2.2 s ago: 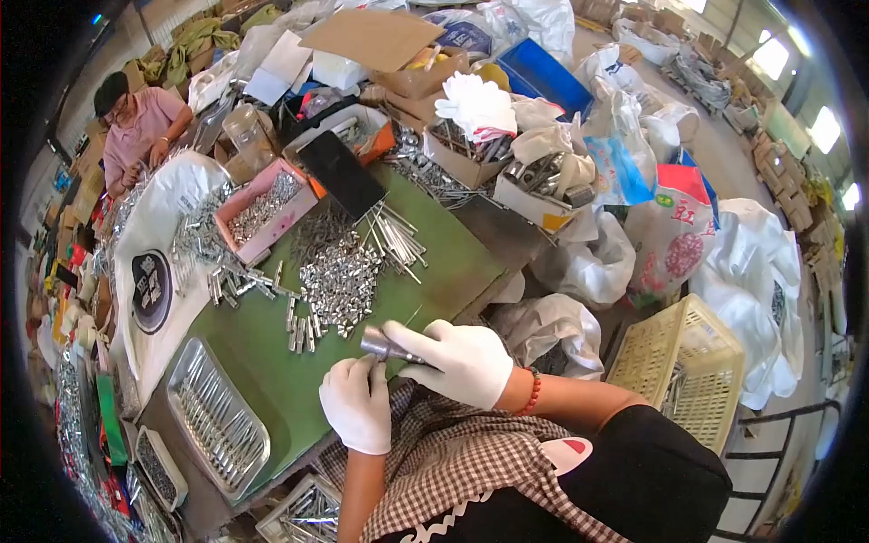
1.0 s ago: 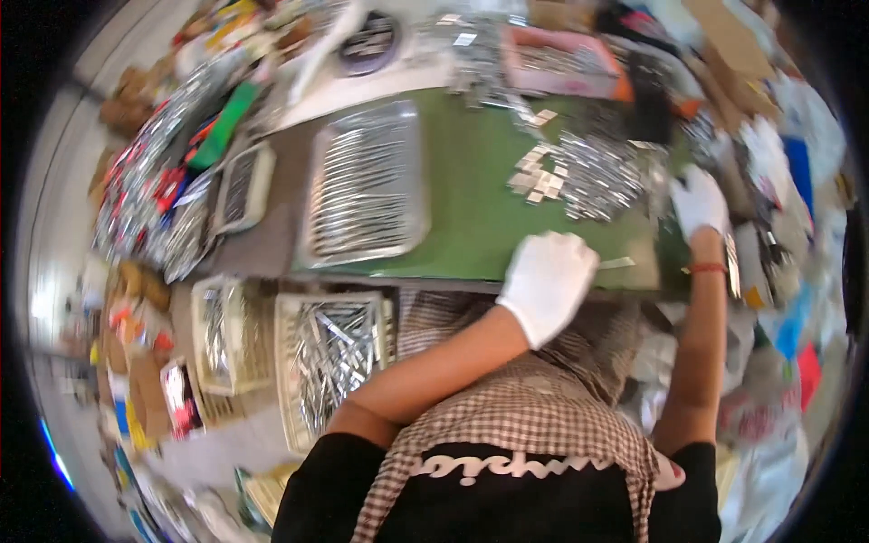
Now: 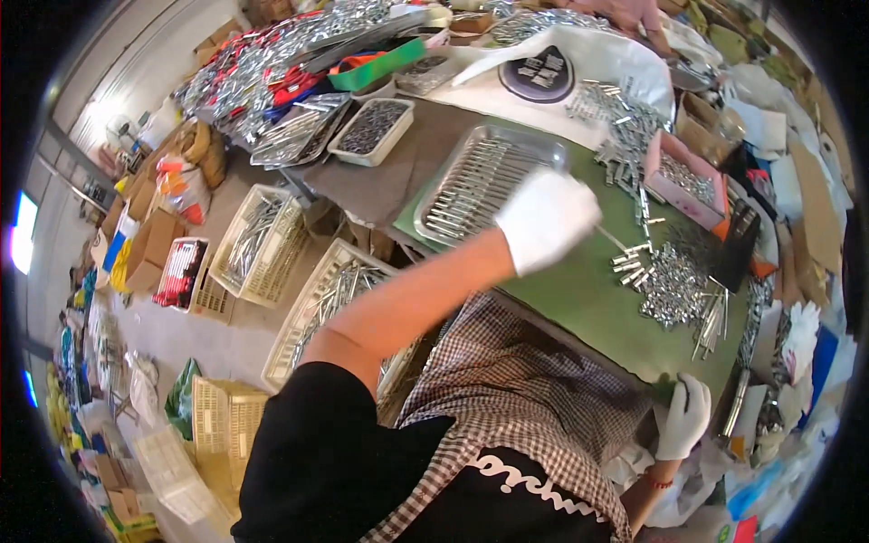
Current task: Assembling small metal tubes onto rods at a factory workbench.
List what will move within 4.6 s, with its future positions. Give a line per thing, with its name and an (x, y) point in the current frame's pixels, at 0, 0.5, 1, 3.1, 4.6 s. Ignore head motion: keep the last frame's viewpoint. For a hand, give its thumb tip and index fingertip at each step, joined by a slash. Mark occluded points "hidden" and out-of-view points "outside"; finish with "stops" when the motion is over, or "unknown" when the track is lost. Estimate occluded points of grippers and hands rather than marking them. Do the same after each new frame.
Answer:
thin metal rod with tube: (607, 236) (488, 191) hidden hidden hidden
thin metal rod with tube: hidden hidden hidden (639, 362) (658, 360)
left hand: (576, 224)/(570, 221) (470, 193)/(475, 190) (616, 202)/(619, 203) (615, 354)/(623, 347) (637, 356)/(634, 350)
right hand: (681, 387)/(685, 378) (677, 386)/(680, 378) (672, 384)/(678, 377) (656, 381)/(659, 374) (707, 323)/(713, 317)

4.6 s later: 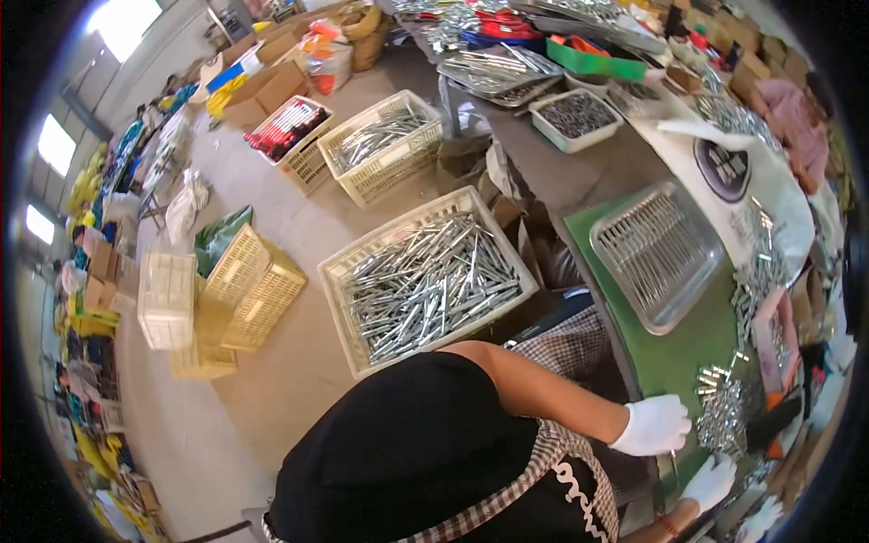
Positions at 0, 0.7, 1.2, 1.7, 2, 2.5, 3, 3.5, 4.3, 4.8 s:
steel cylindrical hammer tool: (694, 539) (694, 539) (694, 539) (694, 539) (694, 539) (696, 536) (700, 522) (696, 531) stops
thin metal rod with tube: (675, 466) (666, 452) (668, 462) (664, 449) (656, 445) (671, 460) (671, 458) (667, 468) (650, 246) hidden
left hand: (663, 452)/(664, 446) (655, 440)/(654, 435) (655, 445)/(661, 442) (652, 443)/(659, 439) (651, 443)/(658, 438) (654, 443)/(660, 441) (655, 444)/(664, 441) (656, 454)/(656, 448) (644, 228)/(637, 227) (734, 330)/(733, 330)
right hand: (714, 462)/(720, 460) (704, 470)/(709, 465) (696, 462)/(696, 463) (664, 457)/(674, 447) (656, 455)/(667, 446) (676, 540)/(700, 538) (678, 527)/(698, 529) (720, 465)/(719, 475) (693, 495)/(694, 496) (688, 497)/(698, 490)

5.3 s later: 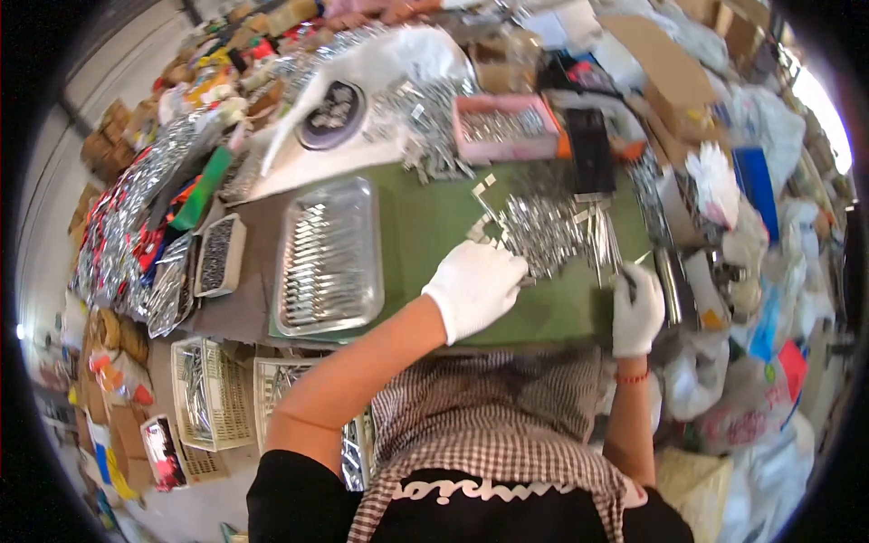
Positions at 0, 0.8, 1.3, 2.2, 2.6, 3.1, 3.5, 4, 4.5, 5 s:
steel cylindrical hammer tool: (669, 285) (669, 285) (669, 285) (669, 285) (669, 285) (663, 276) (575, 328) (656, 266) (673, 274) (673, 274)
thin metal rod with tube: (641, 259) (547, 318) (551, 319) (543, 320) (535, 321) (558, 316) (548, 318) (562, 318) (332, 240) hidden
left hand: (509, 286)/(501, 281) (525, 327)/(527, 318) (527, 330)/(527, 319) (527, 330)/(530, 317) (527, 330)/(528, 318) (528, 329)/(529, 319) (527, 329)/(528, 316) (536, 330)/(532, 325) (318, 250)/(315, 247) (283, 272)/(296, 257)
right hand: (621, 281)/(625, 268) (569, 321)/(564, 313) (580, 300)/(576, 293) (556, 319)/(561, 311) (548, 326)/(547, 320) (661, 291)/(675, 262) (559, 359)/(572, 312) (659, 277)/(668, 253) (636, 272)/(638, 262) (641, 282)/(646, 272)

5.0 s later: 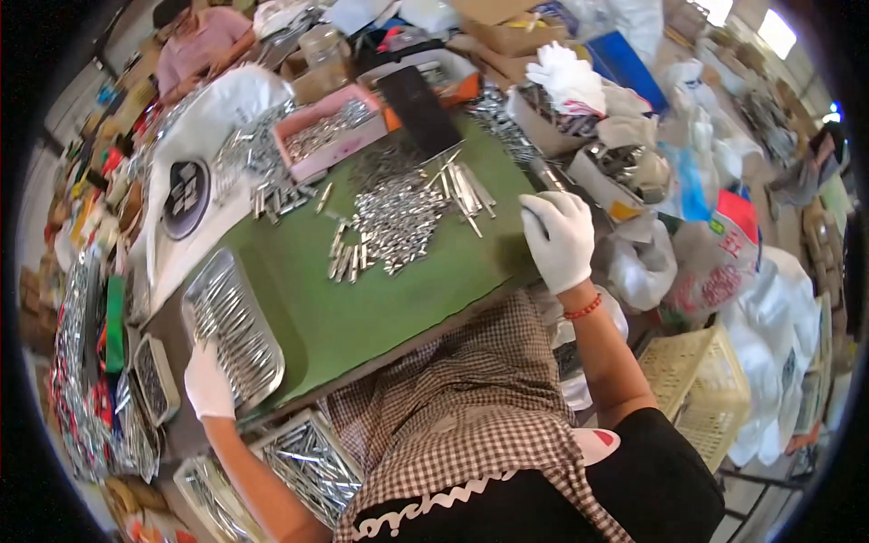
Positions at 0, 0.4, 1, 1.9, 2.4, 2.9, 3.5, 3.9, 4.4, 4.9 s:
dirty beige cloth rag: (629, 133) (635, 122) (331, 352) (600, 153) (631, 161) stops
left hand: (209, 360)/(213, 340) (218, 353)/(211, 325) (334, 384)/(329, 364) (276, 351)/(305, 294) (288, 322)/(327, 263) (311, 286)/(354, 240) (370, 268)/(414, 226) (343, 236)/(390, 190) (328, 248)/(374, 200) (354, 276)/(402, 209)
right hand: (530, 209)/(530, 198) (645, 124)/(651, 112) (358, 357)/(339, 334) (542, 193)/(543, 159) (401, 301)/(402, 289) (580, 255)/(580, 245) (484, 295)/(483, 290) (604, 240)/(605, 232) (456, 277)/(458, 261) (455, 327)/(460, 310)

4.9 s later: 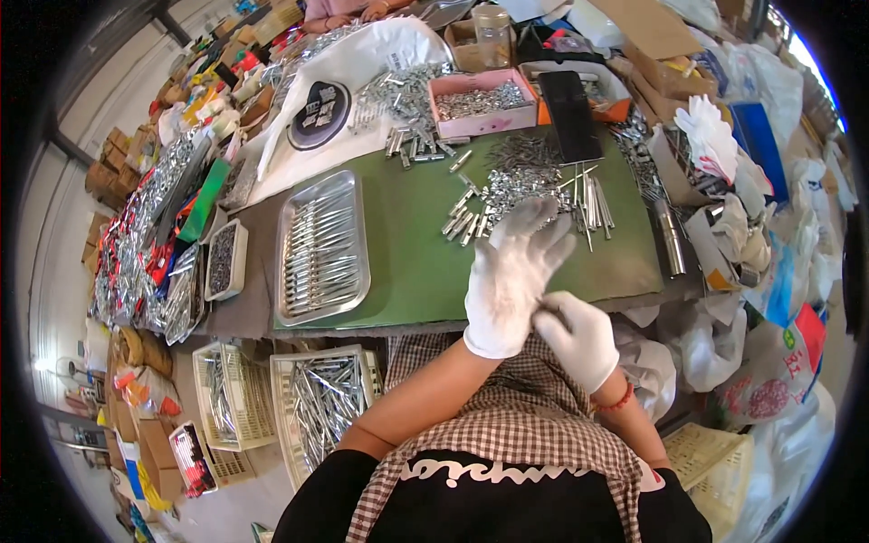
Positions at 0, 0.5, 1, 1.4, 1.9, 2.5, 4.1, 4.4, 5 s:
handful of short metal tubes: (417, 144) (417, 144) (414, 133) (412, 144) (427, 181) (436, 181) (428, 192) stops
left hand: (470, 239)/(530, 198) (468, 183)/(471, 167) (448, 140)/(429, 125) (445, 146)/(429, 140) (451, 179)/(442, 177) (449, 158)/(444, 153) (516, 304)/(519, 292) stops
right hand: (534, 323)/(544, 310) (529, 345)/(531, 338) (578, 272)/(584, 268) (580, 271)/(584, 267) (576, 270)/(583, 265) (612, 218)/(614, 215) (562, 289)/(555, 281) (554, 292)/(548, 286) (582, 232)/(583, 229)

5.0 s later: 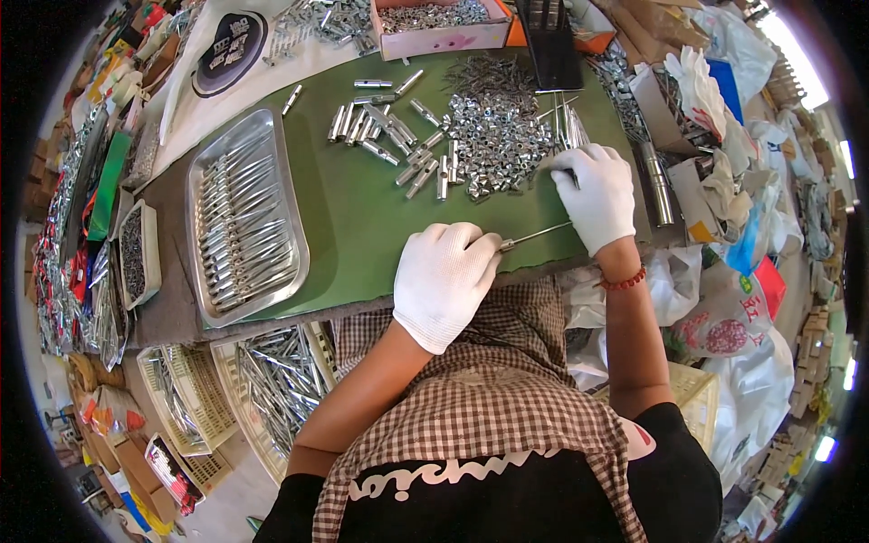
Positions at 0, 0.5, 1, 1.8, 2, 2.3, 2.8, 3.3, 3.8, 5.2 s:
steel cylindrical hammer tool: (659, 185) (659, 185) (659, 185) (659, 185) (659, 185) (659, 185) (659, 185) (659, 185) (653, 168) (671, 189)
thin metal rod with tube: (532, 236) (530, 237) (533, 236) (518, 240) (509, 244) (509, 245) (514, 245) (494, 253) (533, 237) (535, 237)
right hand: (559, 171)/(559, 166) (559, 172)/(556, 167) (568, 178)/(568, 170) (541, 215)/(533, 211) (521, 221)/(516, 214) (507, 236)/(502, 228) (522, 228)/(516, 222) (520, 247)/(508, 240) (641, 186)/(656, 155) (594, 143)/(606, 142)

